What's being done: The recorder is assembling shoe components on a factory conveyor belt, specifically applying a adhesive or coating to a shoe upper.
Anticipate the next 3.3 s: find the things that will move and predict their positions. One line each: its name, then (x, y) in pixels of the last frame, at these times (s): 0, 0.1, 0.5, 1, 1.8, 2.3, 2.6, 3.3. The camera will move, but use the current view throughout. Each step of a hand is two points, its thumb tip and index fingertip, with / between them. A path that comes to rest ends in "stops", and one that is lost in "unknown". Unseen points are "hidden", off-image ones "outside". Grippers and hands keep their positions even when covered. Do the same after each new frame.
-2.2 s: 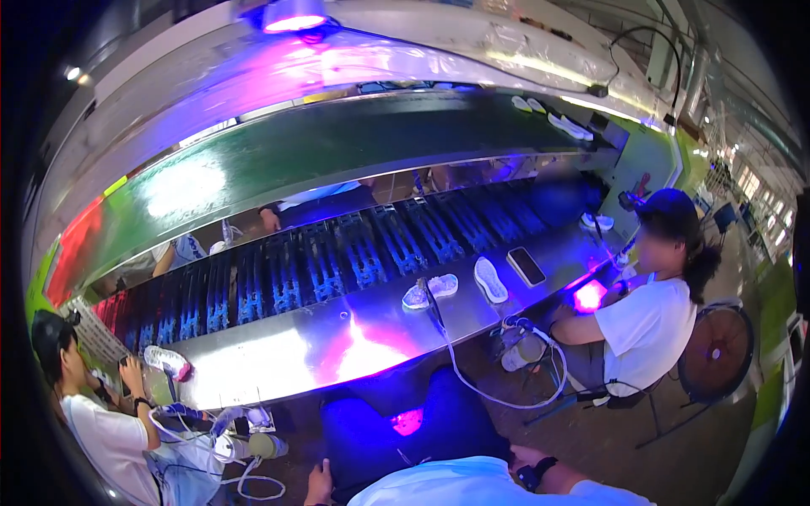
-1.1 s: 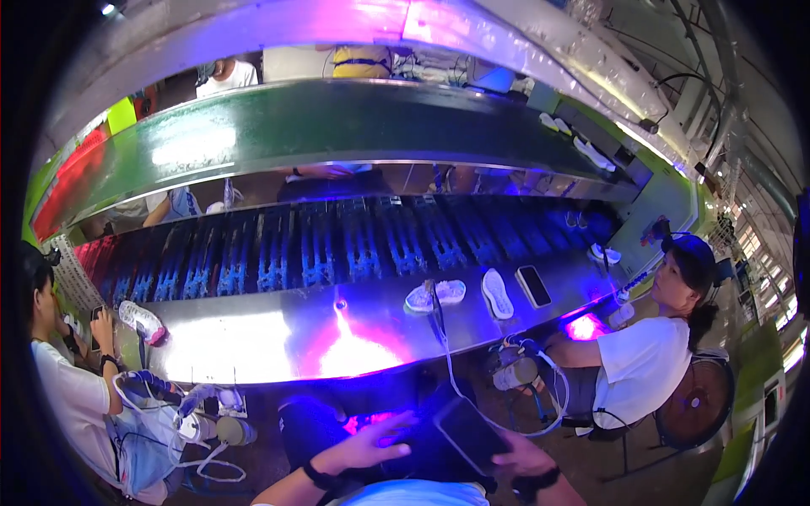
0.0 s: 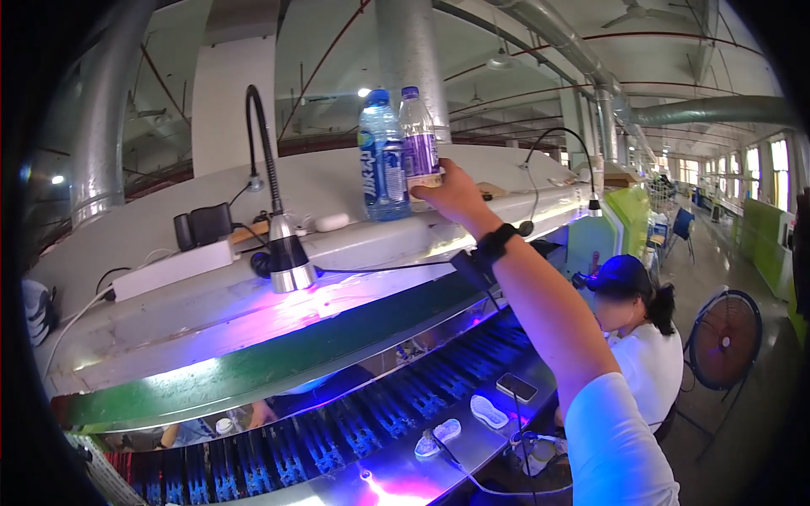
clear water bottle with purple label: (419, 145) (421, 148) (486, 236) (463, 466) outside outside outside outside
left hand: outside outside outside outside/(429, 505) outside outside outside outside
right hand: (415, 190)/(438, 164) (418, 189)/(439, 167) (482, 300)/(493, 253) (465, 505)/(469, 473) outside outside outside outside

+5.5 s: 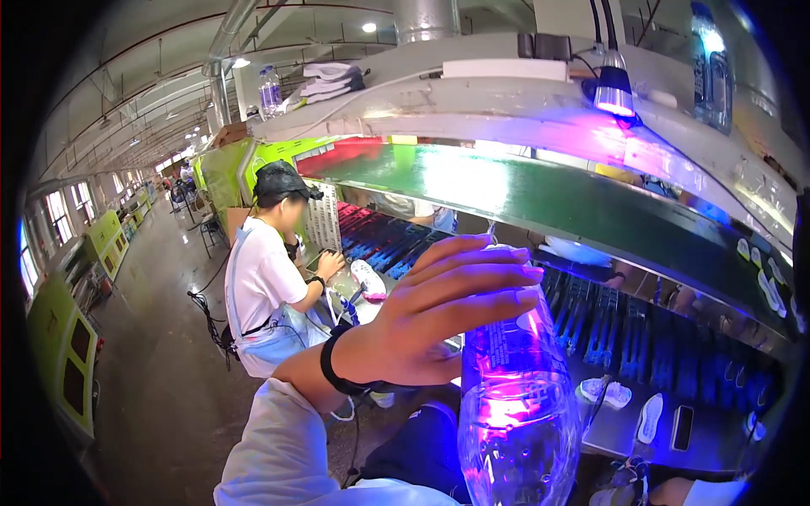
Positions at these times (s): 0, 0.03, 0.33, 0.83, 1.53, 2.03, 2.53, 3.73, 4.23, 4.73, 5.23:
clear water bottle with purple label: (516, 386) (515, 383) (523, 383) (536, 390) (538, 388) (525, 371) (517, 429) (480, 472) (479, 476) (484, 476) (507, 469)
left hand: (503, 348)/(540, 298) (504, 343)/(541, 292) (506, 345)/(539, 276) (517, 355)/(558, 278) (520, 352)/(555, 270) (518, 345)/(550, 276) (494, 446)/(521, 405) (452, 478)/(474, 455) (441, 485)/(475, 463) (450, 481)/(480, 461) (475, 480)/(494, 453)
right hand: (527, 491)/(521, 488) (527, 491)/(521, 487) (523, 492)/(520, 484) (523, 490)/(521, 483) (522, 490)/(522, 483) (525, 498)/(524, 490) (530, 495)/(545, 479) (505, 490)/(519, 474) (504, 494)/(513, 482) (513, 491)/(527, 480) (520, 486)/(541, 469)

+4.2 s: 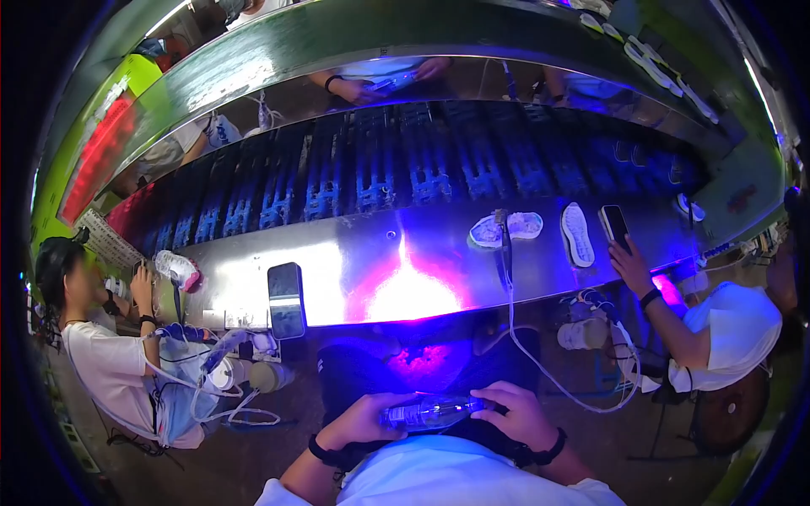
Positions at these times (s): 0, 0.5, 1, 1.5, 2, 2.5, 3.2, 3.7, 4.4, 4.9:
black smartphone: (286, 300) (286, 300) (286, 300) (286, 300) (286, 300) (286, 300) (286, 300) (295, 295) (286, 287) (288, 283)
clear water bottle with purple label: (433, 412) (438, 408) (455, 383) (556, 324) hidden hidden hidden hidden hidden hidden
left hand: (407, 440)/(418, 394) (412, 430)/(420, 390) (433, 413)/(427, 374) (416, 396)/(406, 351) (348, 404)/(336, 387) (349, 394)/(341, 385) (334, 376)/(324, 359) (314, 334)/(286, 310) (301, 324)/(272, 300) (326, 322)/(313, 299)
right hand: (475, 417)/(473, 398) (482, 407)/(486, 386) (483, 391)/(491, 359) (526, 365)/(560, 308) unknown

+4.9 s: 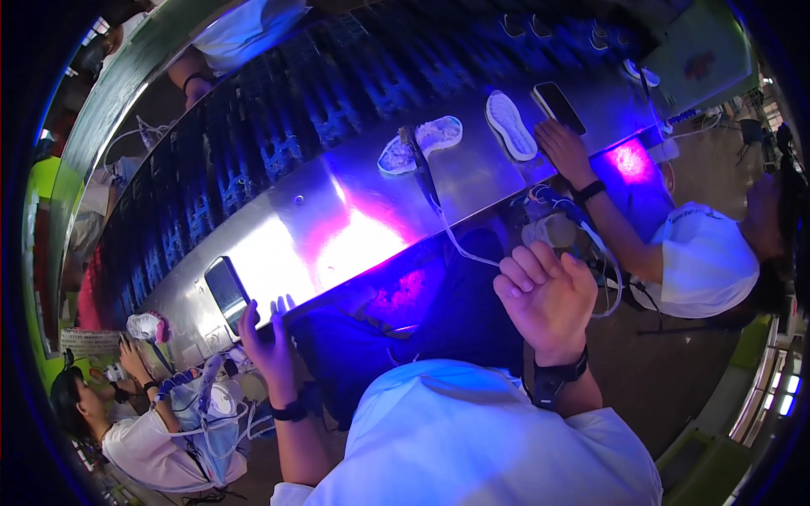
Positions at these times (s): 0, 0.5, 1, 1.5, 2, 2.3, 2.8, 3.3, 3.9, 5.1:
left hand: (276, 318)/(255, 302) (297, 271)/(275, 254) (305, 269)/(280, 253) (306, 268)/(282, 251) (300, 271)/(276, 252) (300, 272)/(274, 250) (304, 271)/(281, 251) (304, 273)/(278, 253) (301, 271)/(273, 255) (308, 267)/(280, 250)
right hand: (568, 257)/(558, 274) (598, 263)/(585, 290) (464, 260)/(429, 276) (510, 274)/(486, 283) (524, 298)/(512, 303) (498, 311)/(510, 286) (501, 358)/(509, 326) (460, 334)/(483, 300) (516, 355)/(513, 351) (520, 324)/(520, 329)

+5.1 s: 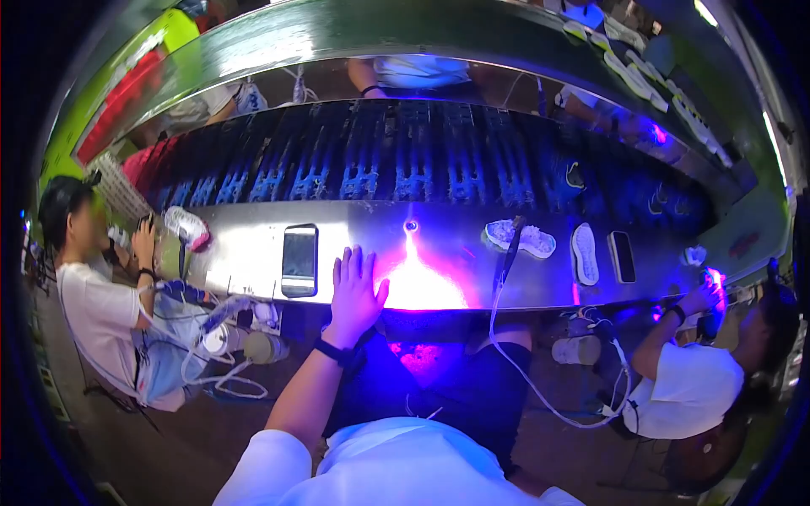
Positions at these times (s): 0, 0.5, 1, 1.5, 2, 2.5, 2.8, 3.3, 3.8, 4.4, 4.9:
glue brush with hose: (510, 252) (510, 252) (510, 252) (510, 252) (510, 252) (510, 252) (510, 252) (510, 252) (515, 247) (552, 271) (549, 286)
left hand: (382, 281)/(368, 253) (347, 377)/(329, 356) (341, 405)/(317, 385) (346, 408)/(318, 386) (356, 402)/(325, 392) (361, 406)/(340, 411) (354, 408)/(329, 408) (352, 406)/(329, 397) (332, 393)/(319, 384) (411, 269)/(401, 240) (408, 274)/(397, 248)
right hand: (506, 429)/(503, 433) (528, 396)/(524, 395) (524, 394)/(522, 393) (506, 397)/(517, 391) (500, 401)/(524, 384) (481, 384)/(504, 356) (493, 393)/(519, 381) (507, 345)/(513, 331) (509, 254)/(509, 246) (547, 296)/(552, 278) (538, 314)/(551, 289)

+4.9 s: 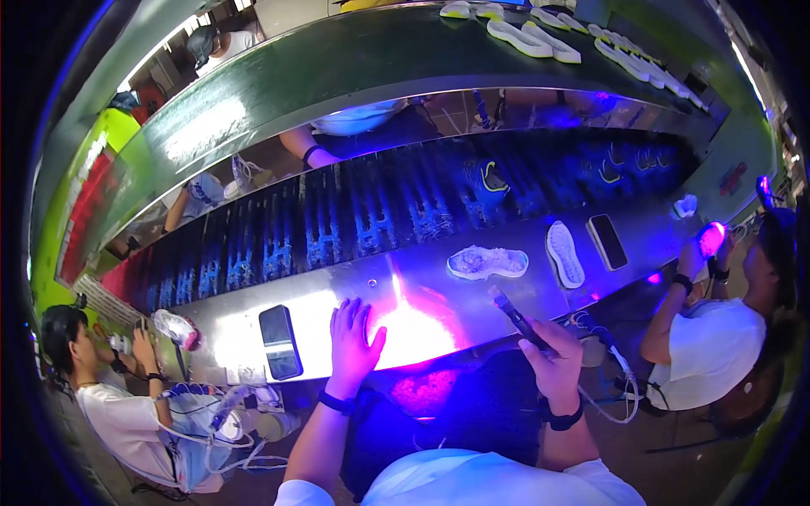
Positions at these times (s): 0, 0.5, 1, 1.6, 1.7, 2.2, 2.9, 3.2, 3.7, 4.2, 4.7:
glue brush with hose: (520, 321) (513, 275) (516, 270) (508, 273) (509, 273) (499, 273) (506, 272) (509, 274) (502, 296) (481, 345) (433, 367)
dark blue shoe upper with green trim: (489, 186) (489, 186) (489, 186) (489, 186) (489, 186) (489, 186) (456, 193) (426, 219) (380, 319) (372, 326) (381, 390)
left hand: (383, 330)/(366, 307) (382, 321)/(374, 290) (422, 240)/(417, 221) (293, 298)/(289, 275) (298, 299)/(295, 277) (413, 239)/(407, 226) (463, 181)/(439, 165) (408, 220)/(401, 204) (395, 336)/(372, 304) (397, 337)/(370, 298) (414, 410)/(387, 381)
right hand: (521, 345)/(527, 317) (501, 301)/(502, 285) (508, 300)/(508, 284) (515, 285)/(516, 270) (515, 285)/(517, 270) (502, 292)/(505, 277) (500, 307)/(503, 287) (499, 303)/(502, 286) (505, 318)/(505, 298) (493, 354)/(493, 336) (459, 369)/(457, 352)

